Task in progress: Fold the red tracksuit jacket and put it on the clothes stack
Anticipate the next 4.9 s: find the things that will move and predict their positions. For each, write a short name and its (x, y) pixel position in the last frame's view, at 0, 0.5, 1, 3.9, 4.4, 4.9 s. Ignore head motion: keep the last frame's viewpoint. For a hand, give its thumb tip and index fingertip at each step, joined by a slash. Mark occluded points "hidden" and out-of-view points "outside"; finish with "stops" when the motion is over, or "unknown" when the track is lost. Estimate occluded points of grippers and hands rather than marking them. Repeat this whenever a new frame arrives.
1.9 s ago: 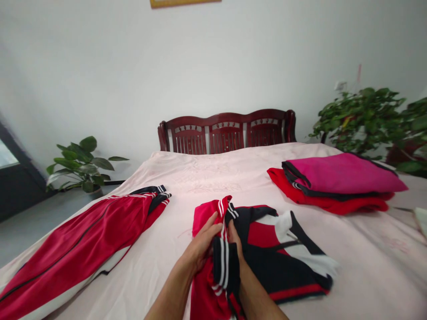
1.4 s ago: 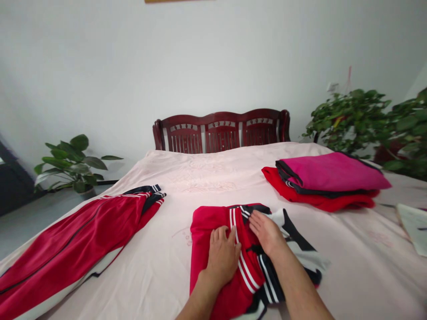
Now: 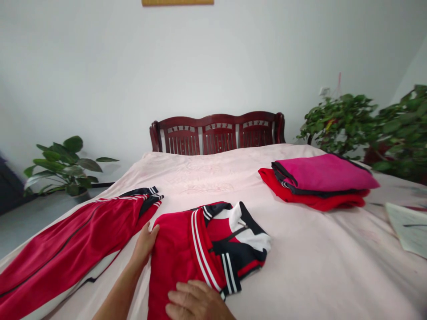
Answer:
red, navy and white tracksuit jacket: (204, 253) (203, 255) (203, 247) hidden (324, 167) (329, 166)
left hand: (161, 223)/(155, 222) (169, 255)/(173, 250) (192, 206)/(189, 197) unknown
right hand: outside/(167, 306) (191, 254)/(196, 234) unknown

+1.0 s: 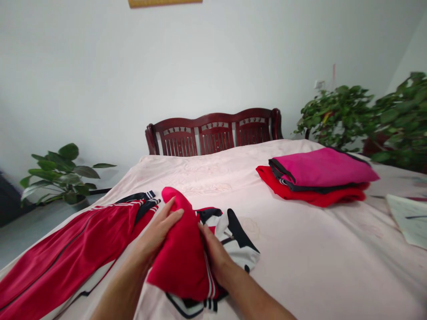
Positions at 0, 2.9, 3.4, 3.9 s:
red, navy and white tracksuit jacket: (199, 253) hidden (323, 162) (327, 161)

